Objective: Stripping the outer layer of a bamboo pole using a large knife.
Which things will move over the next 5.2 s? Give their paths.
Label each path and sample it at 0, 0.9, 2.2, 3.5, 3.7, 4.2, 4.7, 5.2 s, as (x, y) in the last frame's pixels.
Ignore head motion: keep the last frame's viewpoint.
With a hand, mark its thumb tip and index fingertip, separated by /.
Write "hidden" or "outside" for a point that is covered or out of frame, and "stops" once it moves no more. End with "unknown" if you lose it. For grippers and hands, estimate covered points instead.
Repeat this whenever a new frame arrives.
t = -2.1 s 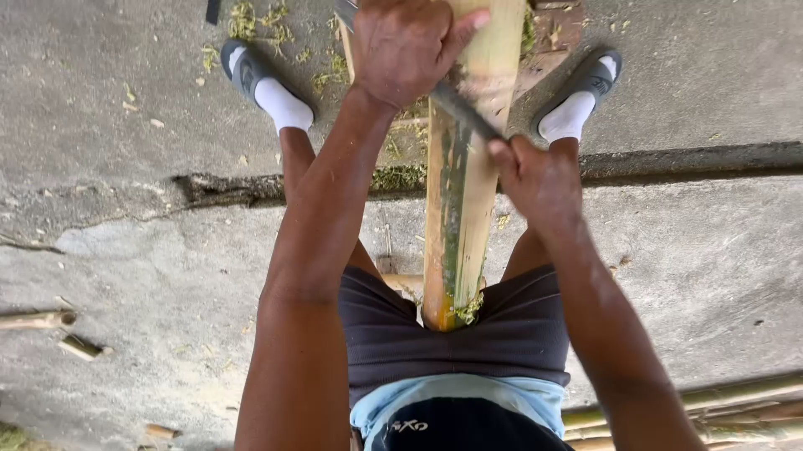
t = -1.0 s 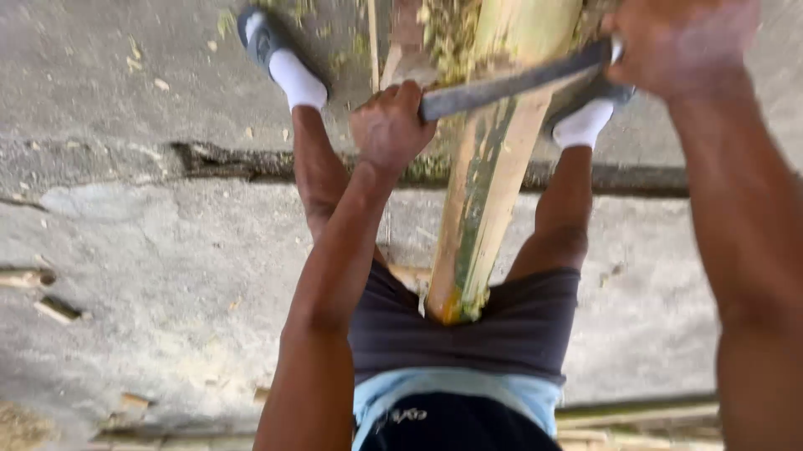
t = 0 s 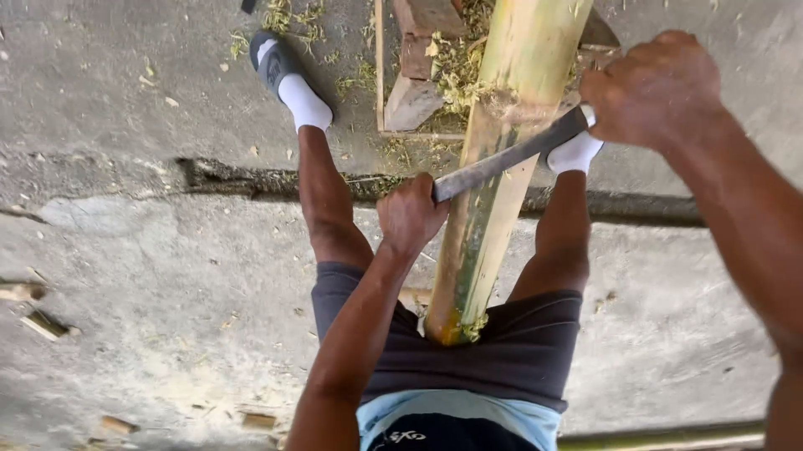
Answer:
large knife with dark blade: (517, 153) (535, 108) (525, 133) (537, 113) (535, 121) (529, 102) (514, 118) (491, 94)
left hand: (439, 179)/(428, 188) (447, 155)/(437, 155) (437, 147)/(430, 154) (444, 126)/(437, 127) (437, 144)/(434, 149) (431, 117)/(422, 122) (414, 124)/(408, 129) (530, 227)/(517, 227)
right hand: (608, 105)/(622, 92) (618, 105)/(627, 76) (609, 110)/(640, 99) (626, 118)/(648, 90) (615, 109)/(648, 101) (603, 104)/(634, 79) (589, 119)/(617, 113) (541, 147)/(577, 124)

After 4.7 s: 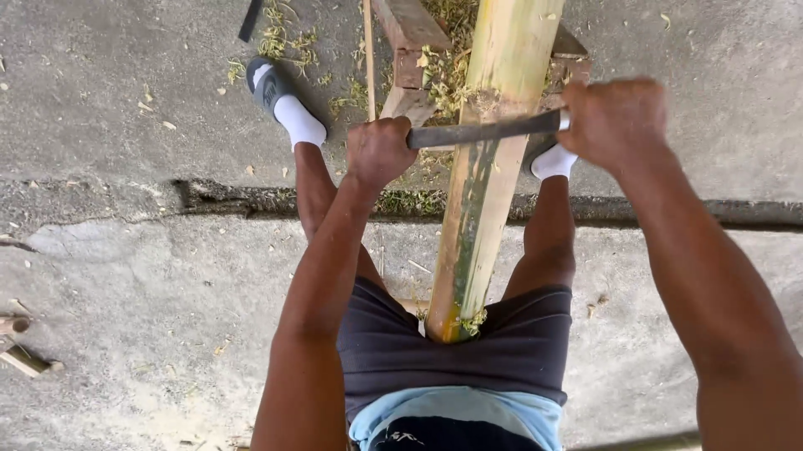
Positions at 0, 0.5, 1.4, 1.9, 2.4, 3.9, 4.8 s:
large knife with dark blade: (496, 130) (474, 108) (522, 70) (505, 76) (519, 69) (538, 71) (536, 85)
left hand: (403, 137)/(398, 142) (515, 230)/(503, 230) (520, 222)/(492, 211) (521, 220)/(490, 214) (518, 218)/(490, 209) (514, 223)/(485, 215) (512, 222)/(485, 211)
right hand: (562, 130)/(587, 124) (521, 155)/(552, 134) (530, 104)/(531, 124) (519, 118)/(527, 134) (520, 120)/(526, 123) (518, 124)/(527, 127) (546, 117)/(551, 116)

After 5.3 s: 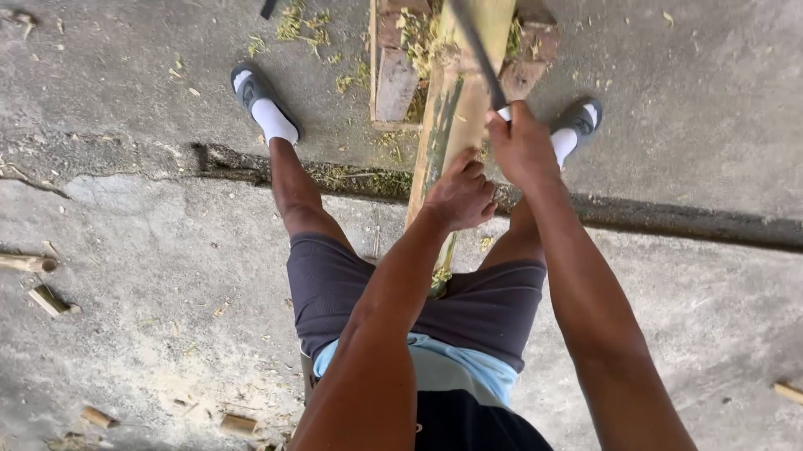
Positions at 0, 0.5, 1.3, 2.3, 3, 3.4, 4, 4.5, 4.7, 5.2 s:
large knife with dark blade: (484, 63) (547, 39) (571, 39) (495, 67) (477, 73) (475, 79) (565, 54) (539, 69) (485, 75) (561, 59)
left hand: (498, 205)/(473, 194) (500, 205)/(474, 197) (499, 199)/(477, 191) (500, 195)/(484, 189) (494, 195)/(484, 186) (497, 201)/(488, 189) (499, 202)/(482, 195) (500, 204)/(485, 194) (503, 198)/(501, 189) (502, 202)/(485, 199)
right hand: (491, 111)/(506, 114) (517, 78)/(525, 83) (535, 85)/(547, 76) (489, 116)/(499, 122) (480, 128)/(495, 126) (480, 128)/(494, 128) (524, 97)/(537, 95) (501, 113)/(514, 112) (482, 136)/(498, 135) (516, 105)/(529, 106)

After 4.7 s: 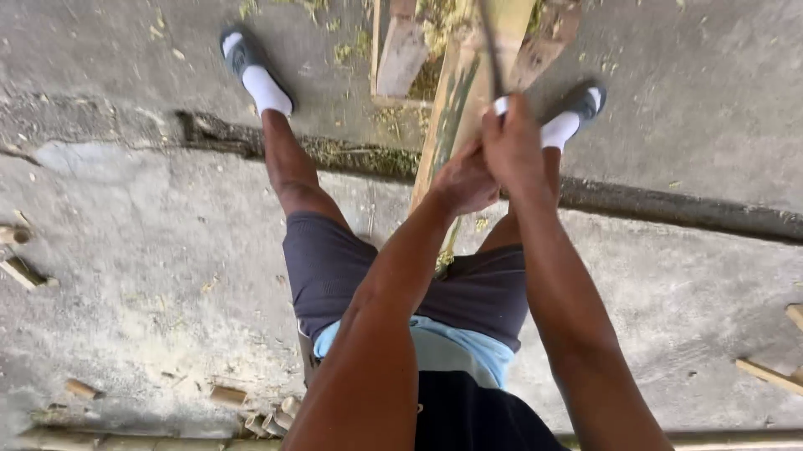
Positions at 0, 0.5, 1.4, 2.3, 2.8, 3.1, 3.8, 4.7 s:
large knife with dark blade: (491, 53) (572, 38) (486, 43) (565, 43) (486, 66) (512, 66) (492, 65) (550, 43)
left hand: (503, 184)/(500, 174) (501, 187)/(482, 184) (498, 186)/(499, 170) (505, 187)/(491, 181) (504, 180)/(495, 169) (499, 187)/(490, 177) (501, 182)/(492, 174) (504, 184)/(490, 183)
right hand: (485, 119)/(501, 117) (524, 87)/(535, 88) (488, 109)/(506, 108) (534, 97)/(552, 92) (499, 135)/(522, 123) (506, 125)/(527, 124) (496, 137)/(516, 133) (522, 110)/(542, 113)

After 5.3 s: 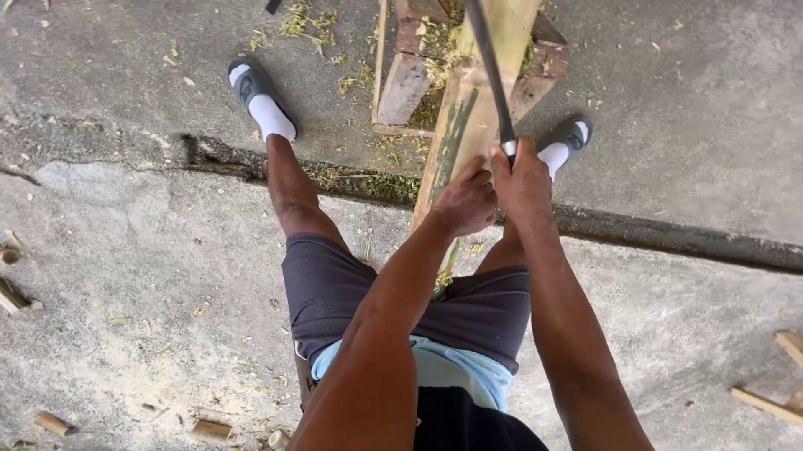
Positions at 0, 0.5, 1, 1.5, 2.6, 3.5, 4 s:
large knife with dark blade: (494, 80) (548, 61) (487, 68) (527, 58) (550, 64) (490, 59) (541, 39)
right hand: (495, 149)/(511, 149) (518, 138)/(528, 136) (493, 151)/(513, 148) (515, 134)/(525, 137) (519, 143)/(534, 146) (495, 131)/(508, 133) (512, 114)/(526, 114)

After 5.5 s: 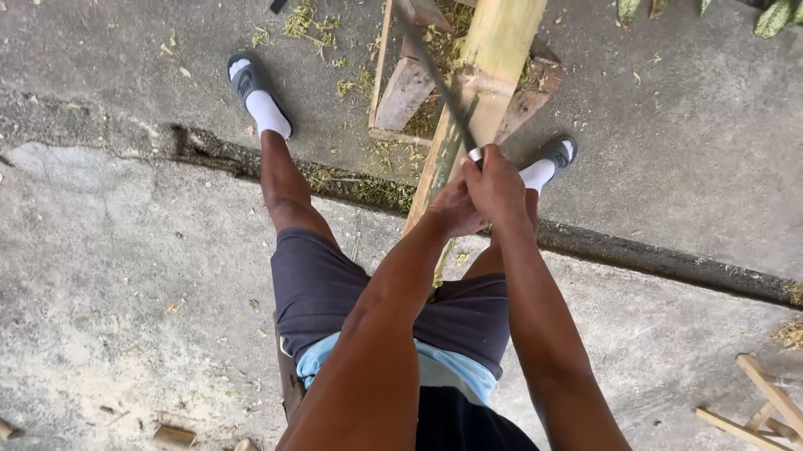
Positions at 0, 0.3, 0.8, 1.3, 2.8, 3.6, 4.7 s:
large knife with dark blade: (450, 103) (462, 96) (499, 82) (510, 79) (485, 115) (480, 88) (510, 82)
left hand: (493, 209)/(499, 197) (488, 210)/(484, 199) (490, 217)/(485, 204) (489, 215)/(474, 212) (493, 221)/(475, 215) (487, 216)/(475, 212) (488, 216)/(480, 210)
right hand: (468, 160)/(487, 155) (476, 159)/(493, 157) (495, 142)/(509, 144) (501, 142)/(519, 142) (517, 151)/(551, 147) (488, 143)/(488, 164) (504, 135)/(501, 145)

